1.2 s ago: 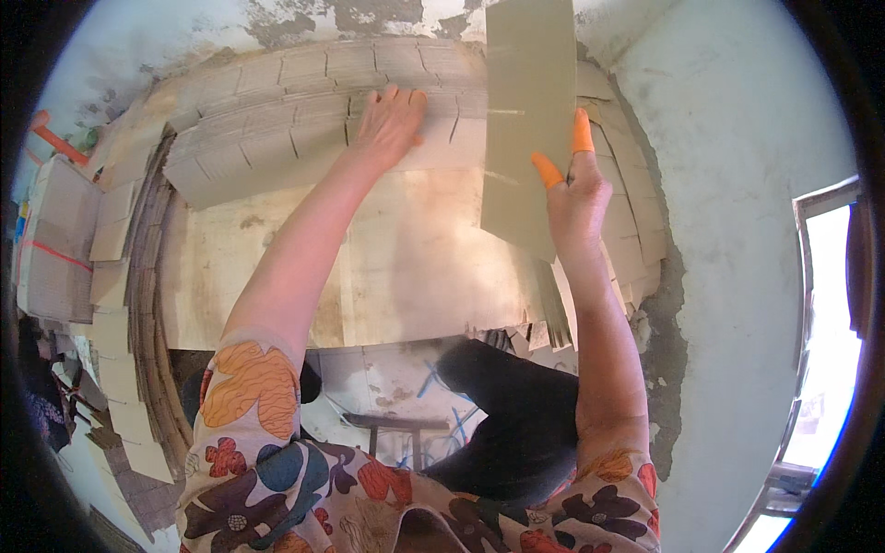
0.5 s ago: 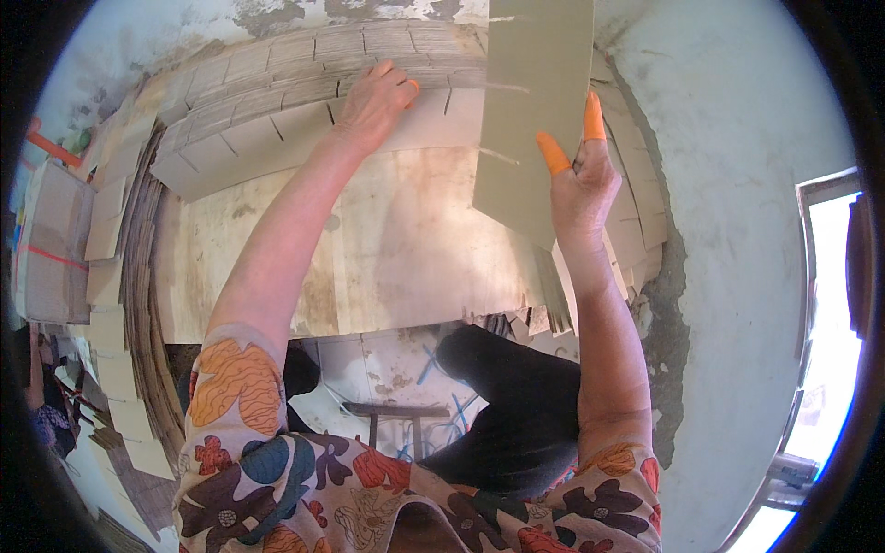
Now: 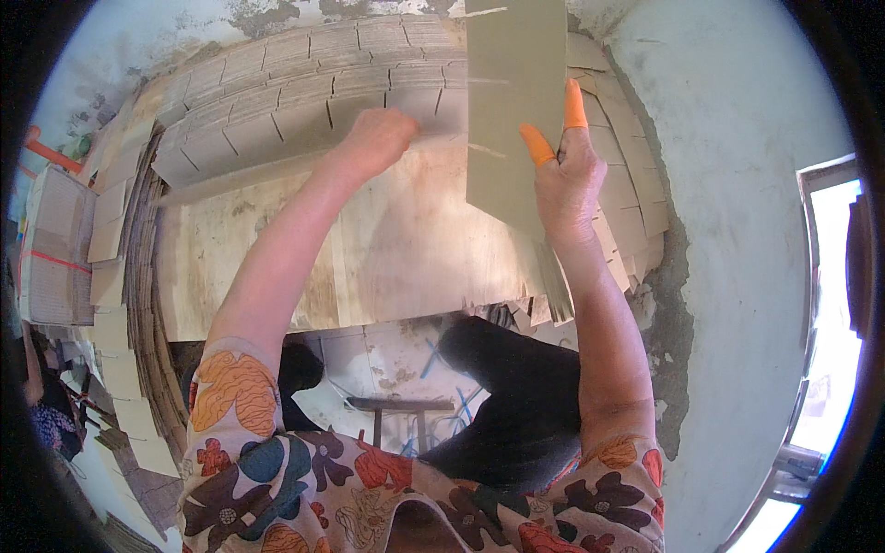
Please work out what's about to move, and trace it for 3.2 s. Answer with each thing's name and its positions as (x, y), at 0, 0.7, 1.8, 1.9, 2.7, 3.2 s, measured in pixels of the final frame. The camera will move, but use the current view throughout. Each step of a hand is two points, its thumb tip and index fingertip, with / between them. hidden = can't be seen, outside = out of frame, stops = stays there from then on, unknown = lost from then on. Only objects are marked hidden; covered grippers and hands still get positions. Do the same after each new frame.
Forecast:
short slotted cardboard strip: (514, 100) (473, 83) (474, 94) (473, 94) (487, 96) (489, 103)
long slotted cardboard strip: (332, 156) (355, 193) (401, 219) (400, 219) (408, 224) (412, 228)
long slotted cardboard strip: (318, 123) (318, 123) (311, 142) (311, 144) (369, 165) (378, 178)
left hand: (399, 143)/(407, 134) (427, 176)/(431, 172) (410, 107)/(409, 102) (413, 107)/(412, 102) (430, 87)/(417, 76) (389, 94)/(396, 81)
right hand: (527, 133)/(577, 83) (494, 182)/(511, 115) (491, 190)/(518, 123) (492, 191)/(517, 124) (499, 198)/(519, 144) (504, 215)/(516, 160)

